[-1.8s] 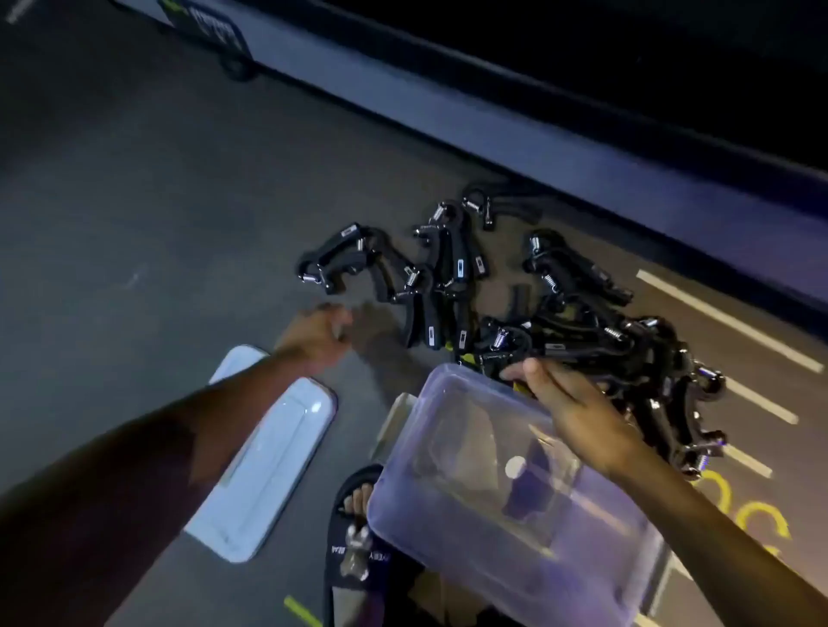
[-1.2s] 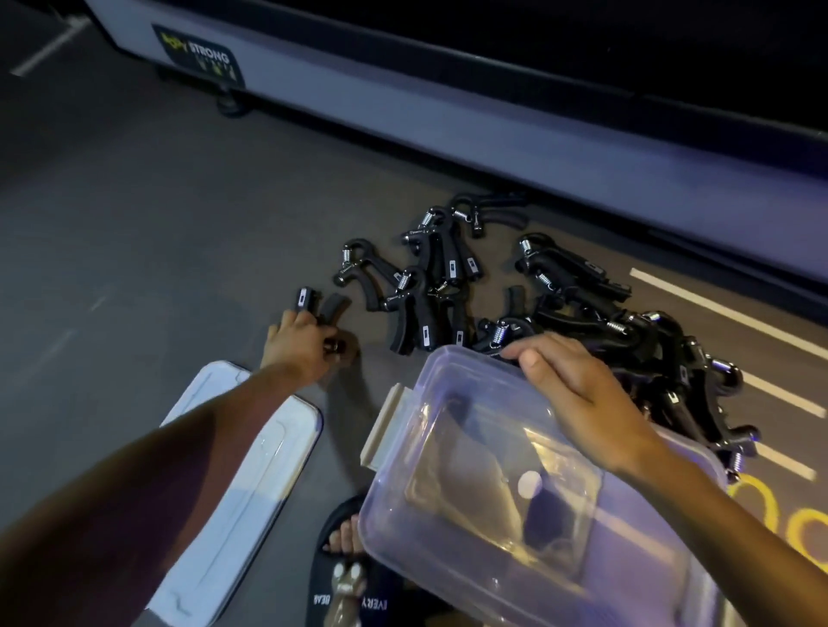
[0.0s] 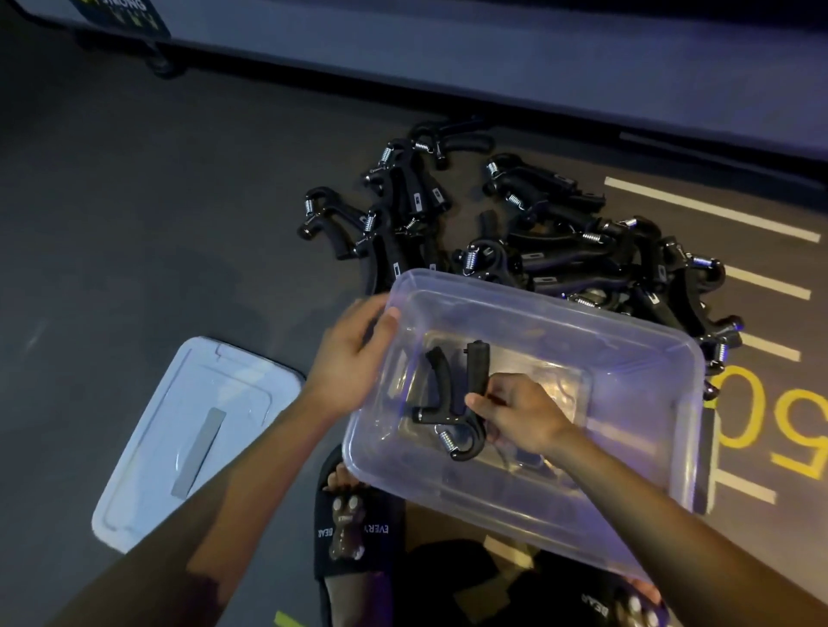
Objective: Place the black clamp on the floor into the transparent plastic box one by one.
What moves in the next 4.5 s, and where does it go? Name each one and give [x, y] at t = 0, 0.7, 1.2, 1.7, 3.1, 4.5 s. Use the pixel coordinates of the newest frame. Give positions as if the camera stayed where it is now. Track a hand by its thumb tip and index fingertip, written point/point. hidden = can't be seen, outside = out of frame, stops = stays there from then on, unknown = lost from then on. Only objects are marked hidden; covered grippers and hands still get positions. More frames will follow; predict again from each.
black hand grip clamp: [380, 248] [380, 248] [381, 240] [355, 222] [456, 400] [443, 406]
left hand: [396, 311]/[409, 302] [395, 309]/[420, 324] [418, 266]/[383, 292] [335, 216]/[324, 242] [425, 312]/[432, 270] [362, 265]/[372, 257]
right hand: [468, 397]/[482, 411] [457, 409]/[481, 421] [462, 384]/[481, 404] [468, 372]/[472, 388] [470, 389]/[479, 406] [475, 336]/[479, 348]

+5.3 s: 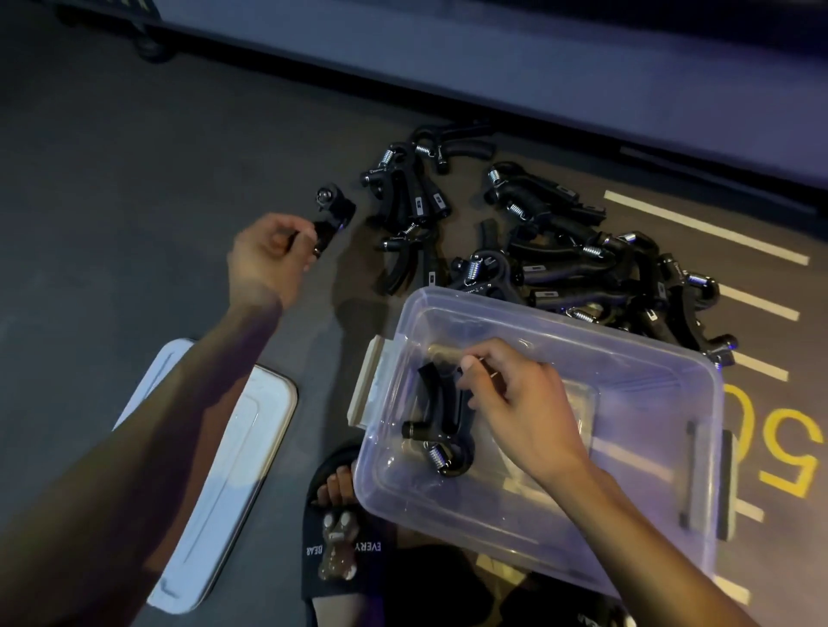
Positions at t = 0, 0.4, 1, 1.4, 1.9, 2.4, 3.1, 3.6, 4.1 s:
black hand grip clamp: [329, 220] [462, 335] [453, 417] [447, 412] [443, 412] [441, 422] [441, 422] [441, 422] hidden
black hand grip clamp: [411, 256] [411, 256] [411, 256] [411, 256] [411, 256] [416, 244] [352, 223] [482, 368] [451, 413]
left hand: [306, 236]/[312, 232] [401, 265]/[415, 256] [424, 313]/[432, 278] [421, 312]/[430, 277] [427, 313]/[435, 279] [424, 283]/[434, 275] [343, 214]/[348, 196] [493, 317]/[486, 315] [436, 312]/[438, 273]
right hand: [468, 360]/[462, 365] [504, 344]/[510, 294] [476, 398]/[483, 425] [468, 402]/[477, 423] [459, 413]/[480, 417] [478, 360]/[489, 376] [496, 362]/[493, 367] [497, 387]/[498, 356] [471, 411]/[479, 427]

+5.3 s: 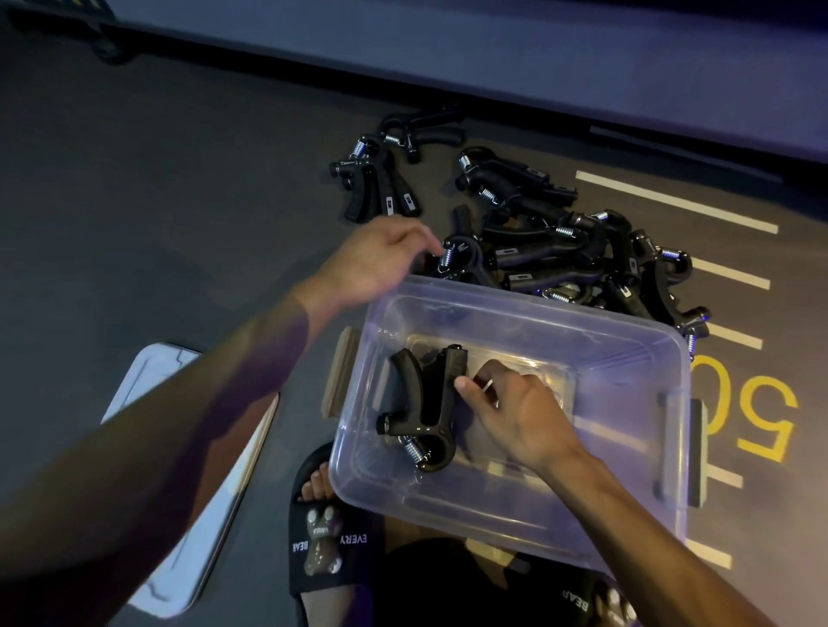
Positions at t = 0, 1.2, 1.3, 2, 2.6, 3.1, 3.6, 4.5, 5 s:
black hand grip clamp: [462, 260] [485, 380] [491, 376] [426, 408] [421, 409] [419, 413] [420, 428] [420, 428] hidden
black hand grip clamp: hidden [445, 258] [445, 258] [445, 258] [445, 258] [445, 258] [446, 258] [447, 392] [428, 418]
left hand: [426, 229]/[445, 252] [449, 444]/[471, 407] [424, 425]/[450, 399] [394, 317]/[396, 269] [397, 318]/[401, 272] [388, 243]/[413, 252] [425, 281]/[432, 272] [423, 398]/[444, 411] [381, 316]/[387, 272]
right hand: [457, 378]/[476, 390] [519, 334]/[494, 356] [531, 350]/[512, 369] [449, 388]/[447, 383] [434, 400]/[459, 389] [432, 402]/[457, 391] [463, 362]/[481, 390] [483, 355]/[468, 333] [450, 370]/[477, 390]

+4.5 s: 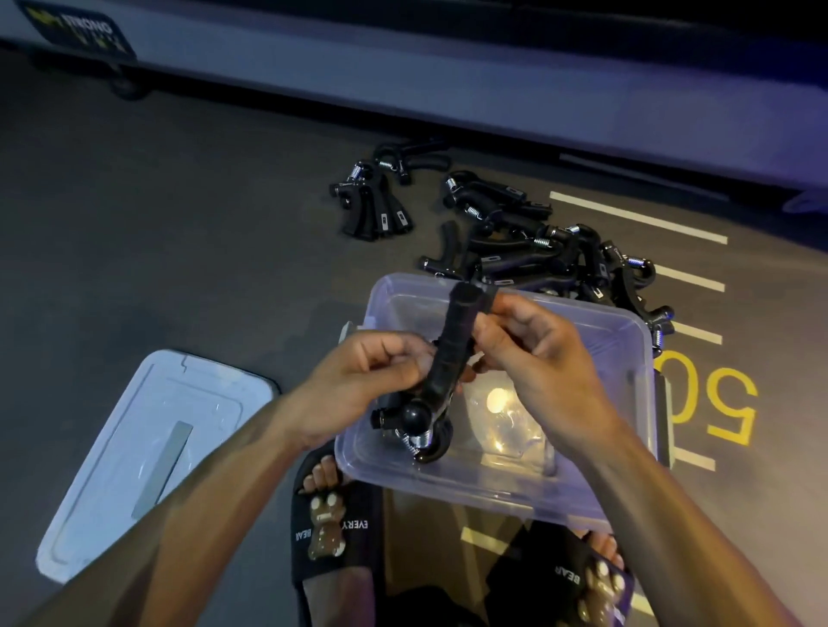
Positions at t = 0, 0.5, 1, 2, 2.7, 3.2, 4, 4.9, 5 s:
transparent plastic box: [498, 401] [499, 405] [502, 403] [497, 423] [500, 426] [495, 419] stops
black hand grip clamp: [442, 362] [425, 402] [418, 402] stops
black hand grip clamp: [528, 278] [528, 278] [528, 278] [528, 278] [524, 286] [575, 244] [492, 421] [483, 428] [483, 428]
left hand: [422, 368]/[441, 377] [382, 306]/[387, 268] [382, 311]/[392, 270] [381, 321]/[384, 273] stops
right hand: [473, 324]/[459, 310] [444, 355]/[468, 375] [429, 363]/[453, 373] [519, 254]/[525, 267] [525, 303]/[517, 282] [625, 216]/[647, 198] [515, 387]/[523, 380] [505, 433]/[486, 406] [503, 435]/[488, 413]

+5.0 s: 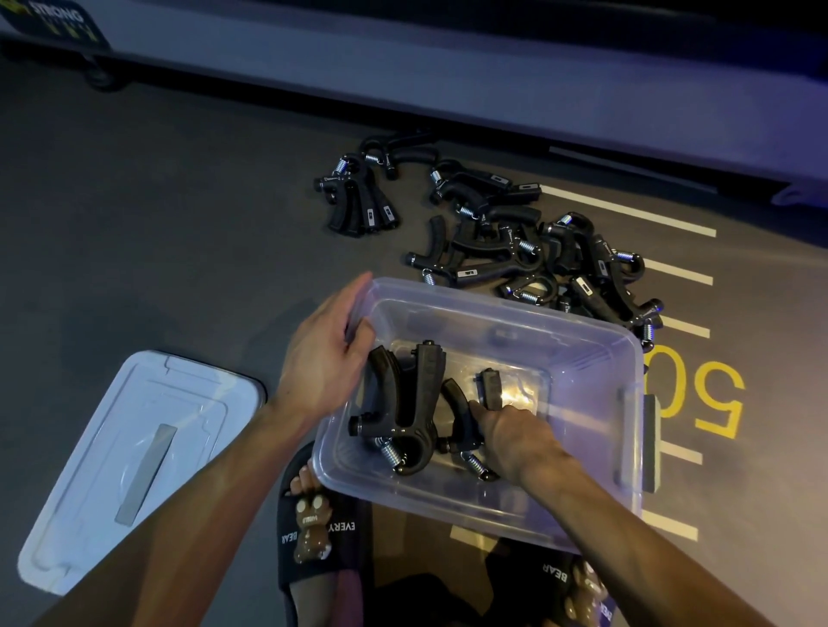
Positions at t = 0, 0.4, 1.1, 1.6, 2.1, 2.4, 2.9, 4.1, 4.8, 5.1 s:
black hand grip clamp: [471, 425] [465, 395] stops
black hand grip clamp: [493, 259] [493, 259] [484, 267] [510, 255] [401, 409] stops
black hand grip clamp: [530, 286] [530, 286] [530, 286] [530, 286] [530, 286] [530, 286] [530, 286] [510, 270] [515, 233] [499, 334]
left hand: [363, 319]/[363, 271] [365, 320]/[367, 273] [364, 321]/[368, 276] [358, 299]/[365, 275] [351, 300]/[363, 280] [350, 300]/[363, 278] [368, 309]/[363, 276] stops
right hand: [491, 432]/[477, 410] [503, 248]/[499, 257] [483, 290]/[479, 267] [560, 221]/[552, 219] [430, 369]/[427, 371] [405, 399]/[433, 374] [397, 407]/[439, 374] [508, 280]/[526, 263] [510, 235]/[522, 232] [496, 339]/[516, 332]

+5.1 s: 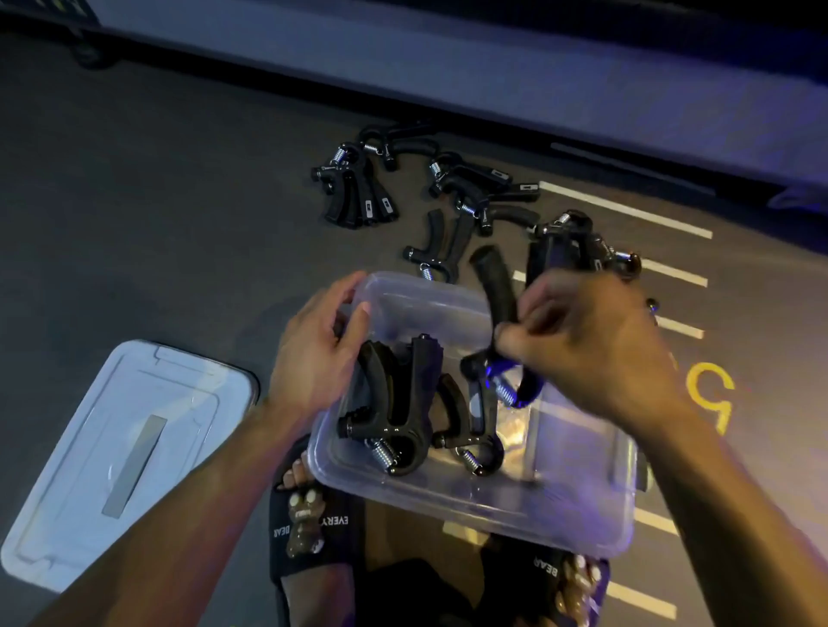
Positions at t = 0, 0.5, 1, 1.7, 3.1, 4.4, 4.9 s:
black hand grip clamp: [507, 336] [476, 422] [466, 424] [465, 424] [476, 416] hidden hidden
black hand grip clamp: [597, 299] [597, 299] [597, 299] [597, 299] [588, 288] [493, 424] [472, 424]
left hand: [363, 304]/[362, 274] [361, 302]/[361, 276] [363, 301]/[364, 276] [363, 301]/[364, 278] [390, 312]/[384, 267] [389, 318]/[383, 271] [389, 319]/[384, 271]
right hand: [498, 338]/[518, 332] [462, 416]/[487, 409] [457, 419]/[473, 411] [458, 419]/[473, 408] [585, 306]/[595, 285] [530, 389]/[512, 368] [496, 407]/[507, 383]

